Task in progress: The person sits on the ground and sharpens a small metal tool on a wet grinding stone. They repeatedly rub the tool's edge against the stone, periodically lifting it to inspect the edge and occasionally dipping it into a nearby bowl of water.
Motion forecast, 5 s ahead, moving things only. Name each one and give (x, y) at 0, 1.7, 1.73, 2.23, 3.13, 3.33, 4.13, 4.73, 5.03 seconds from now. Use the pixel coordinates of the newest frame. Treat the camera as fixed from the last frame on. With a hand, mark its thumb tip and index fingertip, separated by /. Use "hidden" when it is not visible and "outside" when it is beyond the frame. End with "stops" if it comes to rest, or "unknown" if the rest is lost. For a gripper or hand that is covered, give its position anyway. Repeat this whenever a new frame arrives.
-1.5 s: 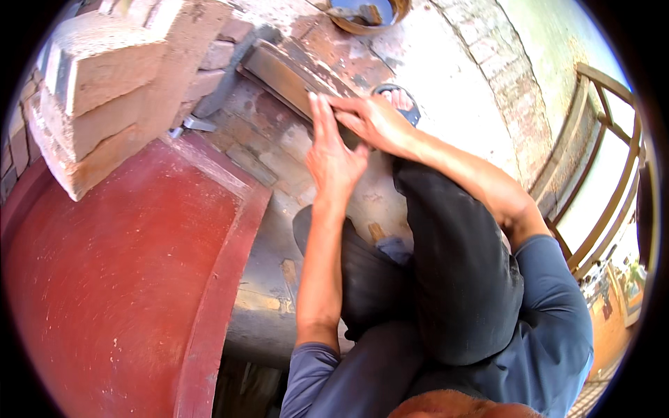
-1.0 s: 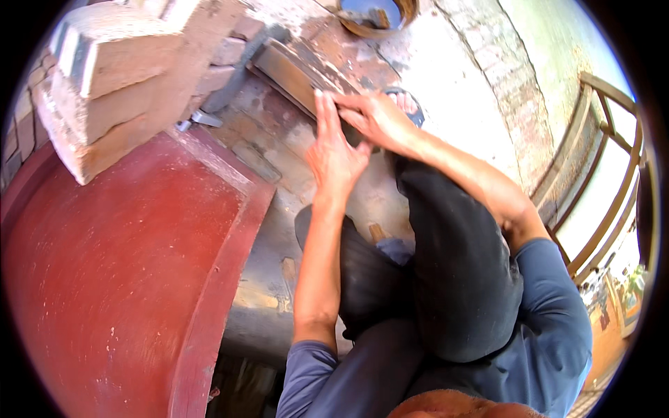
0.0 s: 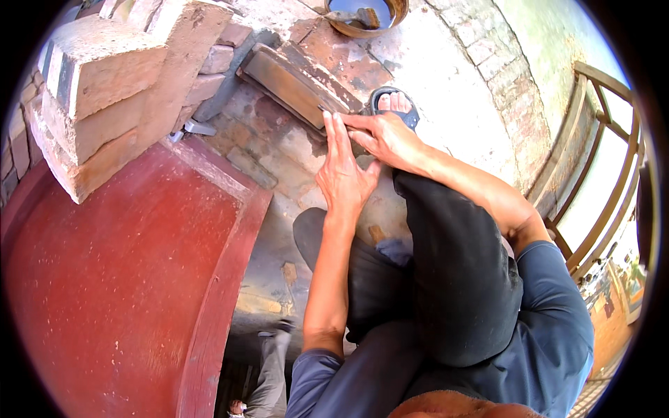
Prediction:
small metal chisel with wooden handle: (346, 125) (332, 110) (341, 116) (336, 114) (348, 120) (329, 108) (346, 124) (338, 116) (331, 113)
left hand: (372, 161)/(332, 113) (370, 148)/(319, 100) (373, 153)/(324, 103) (367, 147)/(319, 101) (375, 157)/(328, 107) (366, 144)/(316, 98) (373, 161)/(328, 111) (316, 122)/(295, 87) (310, 96)/(293, 71)
right hand: (354, 133)/(339, 114) (340, 122)/(326, 103) (344, 125)/(330, 106) (342, 121)/(328, 104) (351, 127)/(338, 108) (340, 118)/(324, 102) (349, 129)/(335, 110) (349, 128)/(337, 112) (342, 126)/(330, 111)

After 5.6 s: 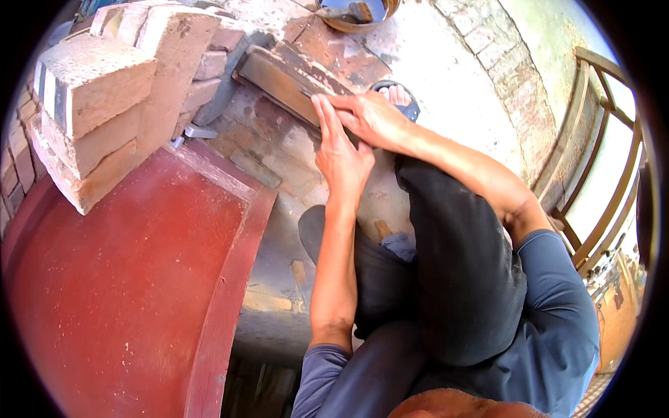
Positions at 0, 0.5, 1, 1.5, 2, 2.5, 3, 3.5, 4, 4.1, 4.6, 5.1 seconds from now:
small metal chisel with wooden handle: (331, 108) (344, 117) (333, 120) (329, 115) (339, 122) (342, 125) (354, 124) (352, 124) (340, 116) (350, 119) (347, 117) (355, 123)
flat paintbrush: (347, 13) (347, 13) (349, 11) (291, 115) (282, 136) (343, 12) stops
left hand: (365, 144)/(322, 100) (314, 92)/(287, 64) (332, 13)/(322, 10) (258, 154)/(252, 142) (257, 178)/(248, 168) (317, 27)/(308, 23) (357, 149)/(338, 124) (367, 153)/(338, 114) (364, 148)/(327, 107) (370, 154)/(334, 111) (367, 148)/(327, 106) (375, 158)/(340, 114)
right hand: (339, 118)/(327, 103) (354, 126)/(340, 110) (343, 129)/(326, 113) (341, 126)/(325, 108) (351, 134)/(336, 117) (349, 134)/(332, 116) (366, 135)/(348, 117) (362, 134)/(348, 118) (352, 125)/(337, 110) (359, 128)/(342, 112) (351, 123)/(334, 107) (360, 130)/(345, 114)

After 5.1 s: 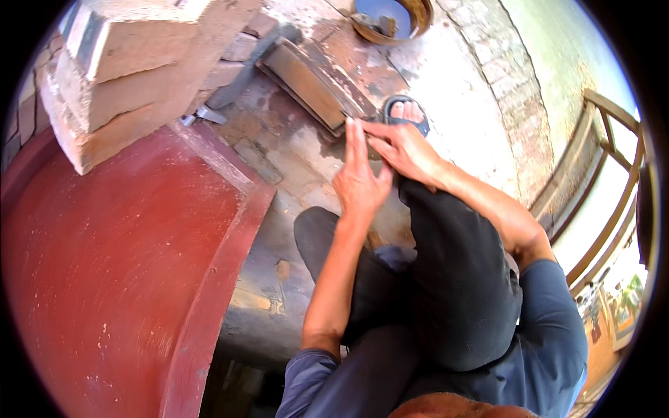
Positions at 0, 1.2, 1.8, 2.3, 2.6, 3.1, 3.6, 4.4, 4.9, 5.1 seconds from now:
small metal chisel with wooden handle: (366, 133) (351, 123) (354, 122) (360, 116) (366, 128) (365, 129) (364, 128) (356, 122) (370, 133) (358, 124)
left hand: (379, 169)/(353, 122) (372, 155)/(342, 112) (375, 152)/(342, 110) (374, 155)/(343, 113) (378, 163)/(354, 121) (377, 162)/(353, 118) (379, 159)/(350, 118) (376, 154)/(341, 112) (382, 164)/(348, 118) (378, 160)/(342, 113)
right hand: (371, 140)/(357, 122) (362, 134)/(351, 119) (362, 131)/(350, 117) (366, 127)/(357, 112) (376, 140)/(367, 122) (372, 141)/(359, 120) (373, 137)/(358, 117) (368, 131)/(352, 115) (375, 136)/(360, 119) (369, 132)/(354, 117)

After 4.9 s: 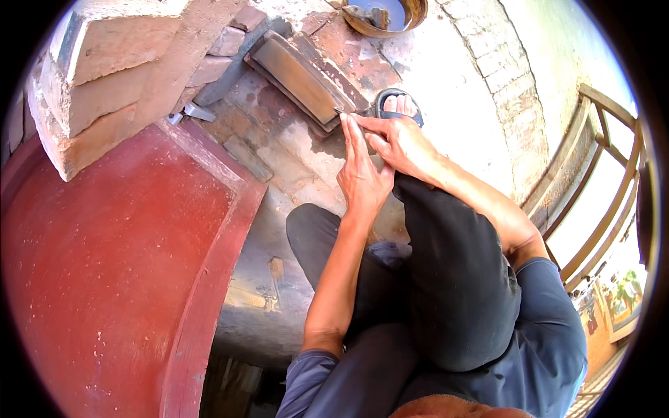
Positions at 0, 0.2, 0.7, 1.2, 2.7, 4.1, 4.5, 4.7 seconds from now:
small metal chisel with wooden handle: (362, 127) (350, 118) (356, 123) (356, 121) (346, 121) (357, 126) (362, 125) (351, 118)
left hand: (374, 158)/(340, 112) (371, 154)/(333, 108) (394, 156)/(338, 111) (388, 160)/(338, 112) (366, 160)/(334, 116) (379, 164)/(339, 115) (381, 161)/(339, 113) (376, 153)/(336, 106)

